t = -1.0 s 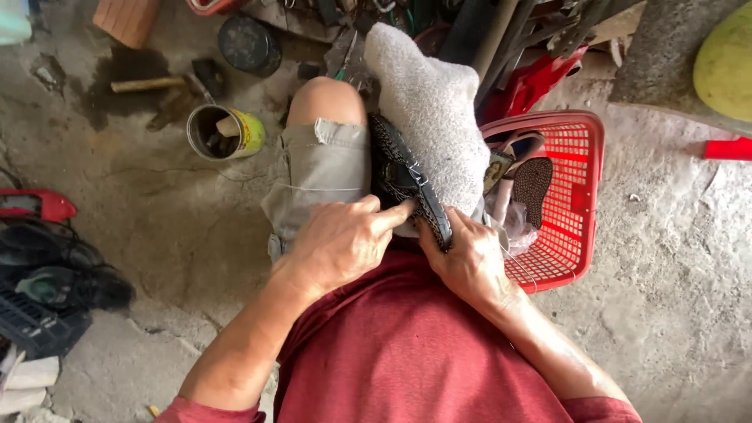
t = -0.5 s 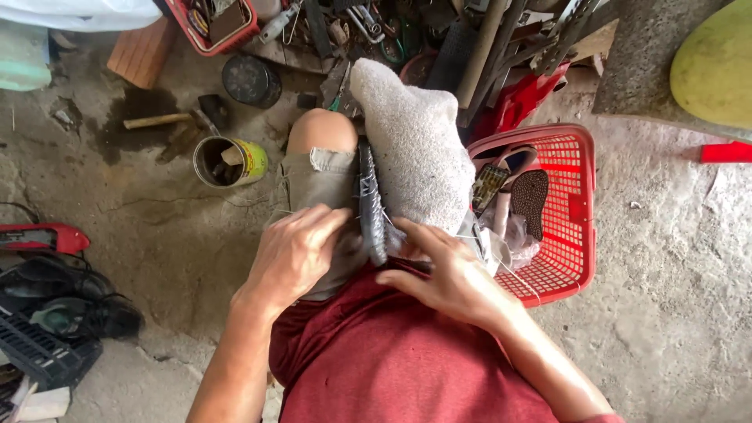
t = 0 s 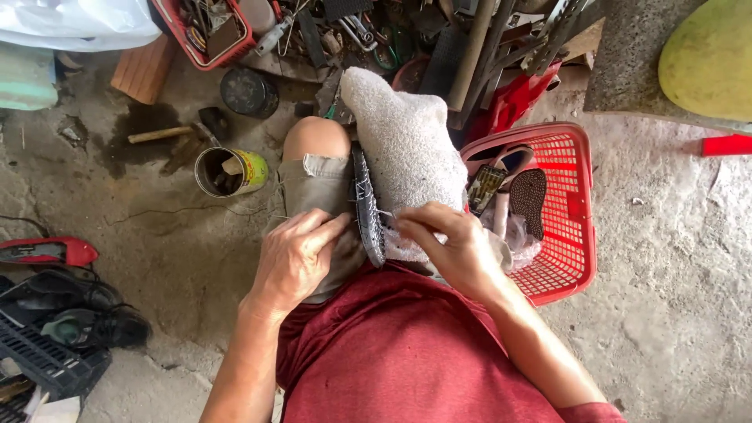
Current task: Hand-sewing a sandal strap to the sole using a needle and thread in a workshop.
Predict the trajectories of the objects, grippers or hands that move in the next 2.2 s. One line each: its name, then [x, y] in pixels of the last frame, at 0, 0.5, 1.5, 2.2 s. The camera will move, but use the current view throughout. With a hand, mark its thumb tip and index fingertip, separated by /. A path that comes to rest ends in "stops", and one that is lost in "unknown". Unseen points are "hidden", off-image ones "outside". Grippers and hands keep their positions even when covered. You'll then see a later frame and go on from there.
black sandal: [367, 206] [366, 204] [363, 205] [395, 196]
white sewing thread: [381, 213] [370, 211] [335, 219] [304, 221]
left hand: [334, 231]/[349, 225] [348, 234]/[351, 230] [343, 238]/[345, 236] [377, 203]/[374, 204]
right hand: [404, 229]/[396, 220] [386, 231]/[379, 205] [420, 275]/[420, 278] [427, 227]/[435, 240]

